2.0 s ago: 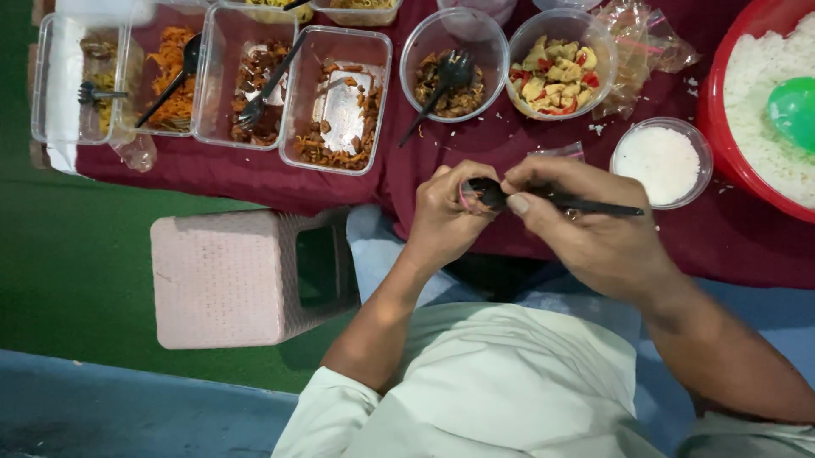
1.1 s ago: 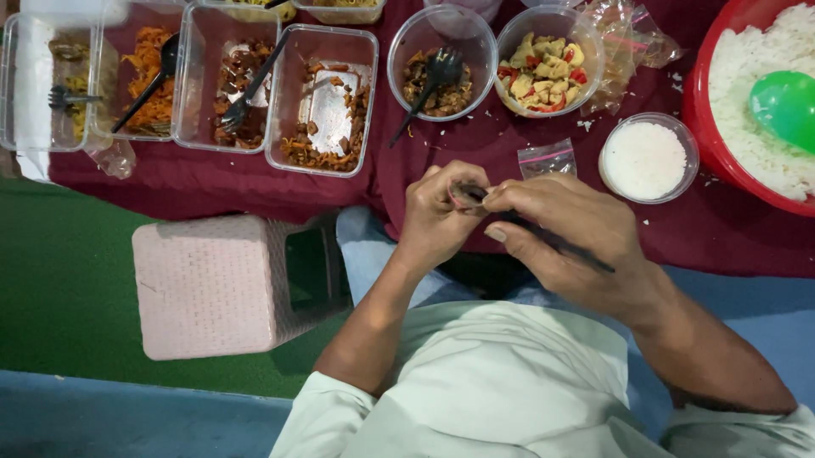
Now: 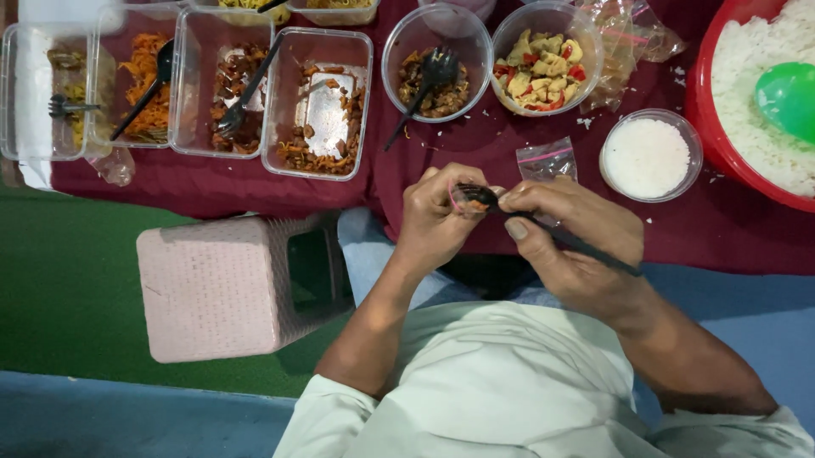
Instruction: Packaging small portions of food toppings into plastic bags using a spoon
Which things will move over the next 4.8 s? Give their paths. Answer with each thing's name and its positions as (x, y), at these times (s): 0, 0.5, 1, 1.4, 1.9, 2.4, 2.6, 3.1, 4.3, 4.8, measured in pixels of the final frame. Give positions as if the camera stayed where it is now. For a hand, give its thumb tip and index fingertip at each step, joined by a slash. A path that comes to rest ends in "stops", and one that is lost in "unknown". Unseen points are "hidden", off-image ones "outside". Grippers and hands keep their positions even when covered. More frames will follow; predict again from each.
black plastic spork: (545, 228) (549, 229) (555, 223) (549, 227) (546, 228) (585, 220) (592, 201) (378, 83) (301, 85) (313, 77)
left hand: (485, 194)/(484, 192) (484, 189)/(483, 192) (479, 198)/(464, 209) (485, 202)/(484, 190) (494, 200)/(487, 194) (496, 196)/(485, 190) (495, 199)/(487, 188) (498, 198)/(479, 206) (489, 195)/(457, 210) (481, 193)/(461, 206)
right hand: (515, 217)/(509, 206) (525, 214)/(522, 206) (536, 211)/(534, 198) (532, 217)/(527, 206) (524, 217)/(518, 206) (569, 206)/(562, 187) (581, 185)/(572, 166) (347, 76)/(337, 79) (292, 76)/(297, 96) (296, 71)/(304, 71)

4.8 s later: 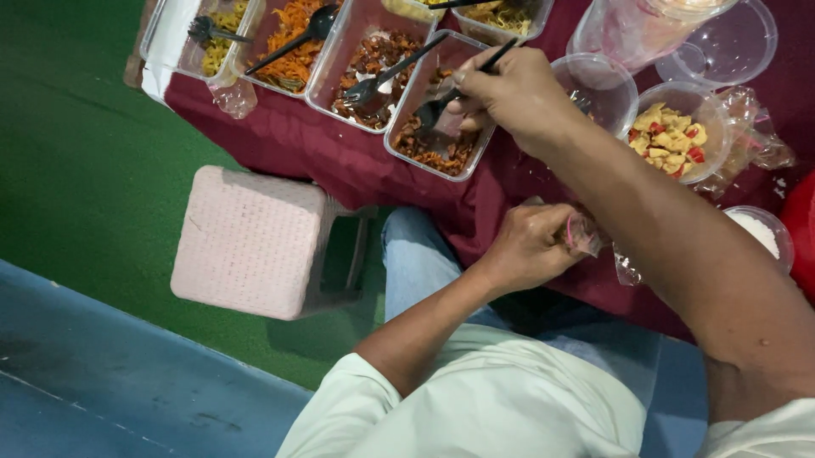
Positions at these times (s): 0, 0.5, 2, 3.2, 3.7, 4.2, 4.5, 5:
black plastic spork: (465, 84) (483, 82) (708, 237) (666, 292) (733, 272) (566, 104) (487, 90) (468, 110)
left hand: (586, 236)/(564, 242) (604, 241)/(584, 238) (585, 241)/(584, 227) (606, 245)/(590, 236) (597, 239)/(585, 231) (600, 243)/(585, 235) (599, 238)/(581, 237) (591, 235)/(563, 242)
right hand: (453, 74)/(459, 76) (479, 64)/(487, 69) (694, 232)/(701, 225) (654, 294)/(654, 286) (720, 259)/(727, 252) (570, 93)/(552, 97) (484, 83)/(477, 85) (459, 97)/(458, 102)

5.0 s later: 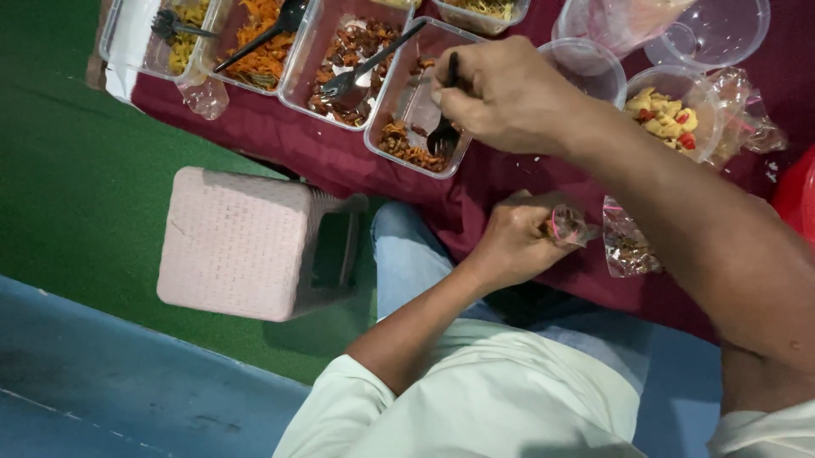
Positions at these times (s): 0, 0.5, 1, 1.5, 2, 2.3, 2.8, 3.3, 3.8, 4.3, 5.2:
black plastic spork: (448, 104) (437, 116) (432, 100) (458, 62) (466, 67) (449, 96) (438, 103) (445, 93) (477, 82) (623, 128) (625, 247)
left hand: (581, 230)/(552, 237) (580, 232)/(564, 233) (579, 231)/(558, 233) (590, 231)/(569, 230) (594, 232)/(573, 228) (596, 229)/(572, 227) (595, 229)/(573, 227) (598, 232)/(577, 226) (598, 232)/(580, 229) (594, 228)/(573, 229) (581, 233)/(581, 221)
right hand: (438, 91)/(438, 96) (425, 102)/(426, 105) (421, 92)/(419, 93) (455, 32)/(454, 53) (467, 32)/(469, 56) (443, 62)/(447, 78) (430, 75)/(435, 88) (446, 58)/(451, 57) (490, 37)/(498, 31) (680, 90)/(688, 74) (674, 250)/(662, 243)

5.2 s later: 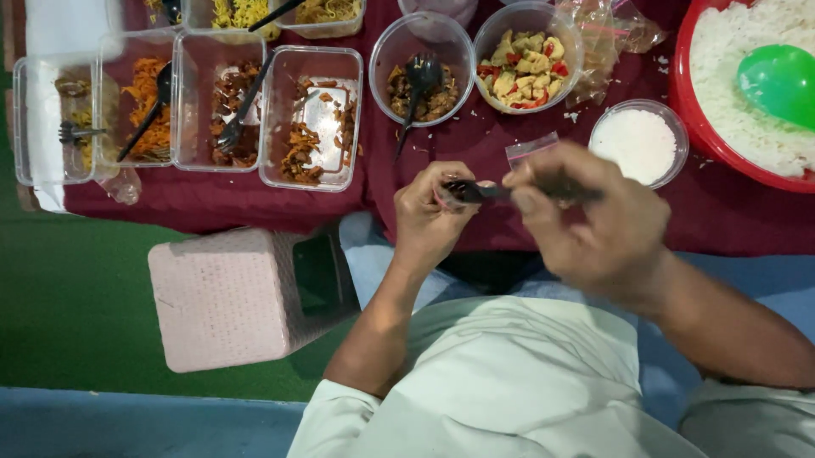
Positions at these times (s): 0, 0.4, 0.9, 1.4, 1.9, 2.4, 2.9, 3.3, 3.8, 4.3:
black plastic spork: (520, 192) (538, 211) (377, 68) (351, 99) (308, 82) stops
small clear zip bag with pink seal: (456, 195) (455, 193) (458, 190) (463, 190) (457, 193) (456, 197) (466, 197) (470, 197) (501, 185) (514, 185)
left hand: (478, 192)/(470, 182) (482, 188)/(469, 185) (485, 187)/(468, 187) (479, 191)/(452, 205) (485, 187)/(469, 192) (484, 186)/(476, 185) (482, 188)/(480, 185) (486, 203)/(482, 188) (499, 207)/(493, 183) (508, 212)/(492, 192)
right hand: (520, 188)/(516, 184) (534, 207)/(530, 191) (354, 58)/(350, 67) (361, 112)/(353, 101) (407, 69)/(395, 42) (490, 213)/(502, 187) (477, 213)/(477, 203) (482, 206)/(484, 198) (528, 188)/(528, 188) (553, 178)/(550, 182)

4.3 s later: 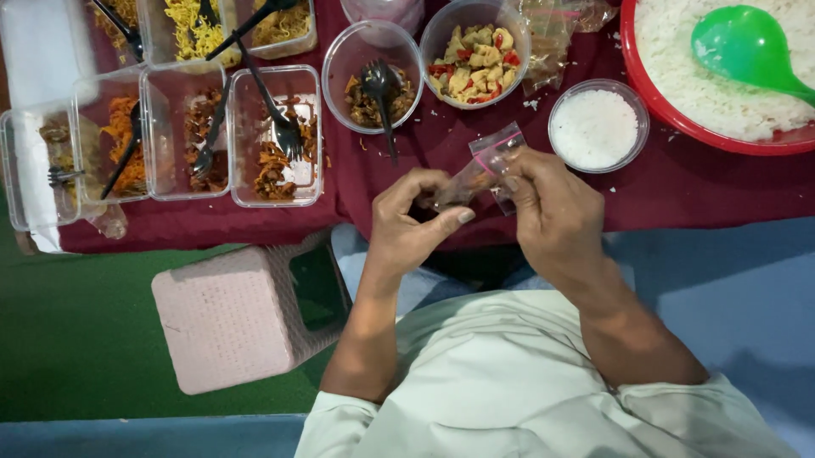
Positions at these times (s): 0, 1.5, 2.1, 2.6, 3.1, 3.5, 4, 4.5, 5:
small clear zip bag with pink seal: (471, 182) (454, 222) (461, 214) (463, 211) (464, 209) (465, 208) (465, 207) (466, 203) (470, 202)
left hand: (471, 209)/(453, 191) (458, 196)/(461, 195) (455, 190)/(455, 188) (453, 185)/(450, 185) (449, 183)/(448, 185) (453, 184)/(445, 186) (447, 181)/(440, 188) (461, 183)/(452, 185) (459, 177)/(453, 178)
right hand: (506, 171)/(505, 176) (475, 197)/(475, 177) (482, 185)/(481, 171) (485, 180)/(486, 166) (484, 178)/(486, 166) (485, 177)/(485, 165) (488, 175)/(486, 168) (481, 167)/(481, 156) (489, 178)/(487, 165)

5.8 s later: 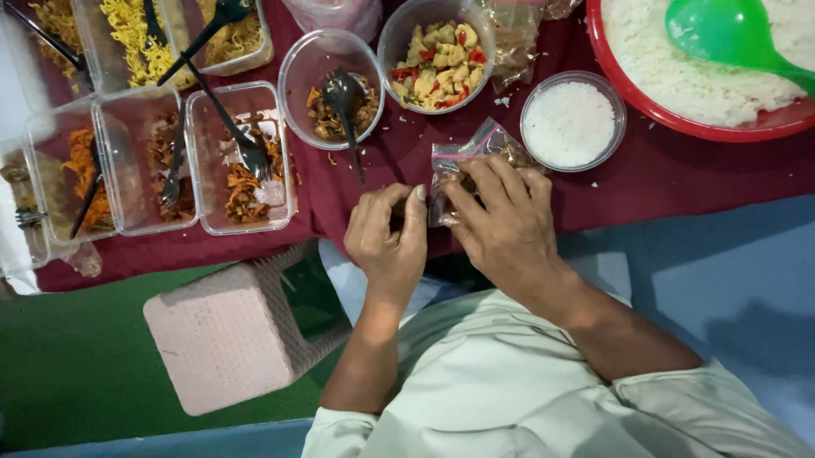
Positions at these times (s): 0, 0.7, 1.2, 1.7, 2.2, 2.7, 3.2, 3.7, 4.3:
small zip bag of brown topping: (499, 148) (499, 148) (512, 167) (508, 166) (502, 161) (497, 154) (504, 158) stops
left hand: (419, 188)/(412, 191) (440, 187)/(427, 181) (438, 190)/(427, 185) (437, 190)/(427, 186) (437, 192)/(427, 186) (437, 192)/(427, 188) (437, 192)/(428, 188) (438, 192)/(429, 188) (434, 196)/(433, 197)
right hand: (441, 212)/(443, 181) (462, 225)/(469, 191) (503, 219)/(520, 189) (507, 217)/(523, 195) (492, 220)/(500, 203) (472, 193)/(469, 182) (498, 209)/(492, 204) (538, 208)/(551, 202) (597, 181)/(611, 173)

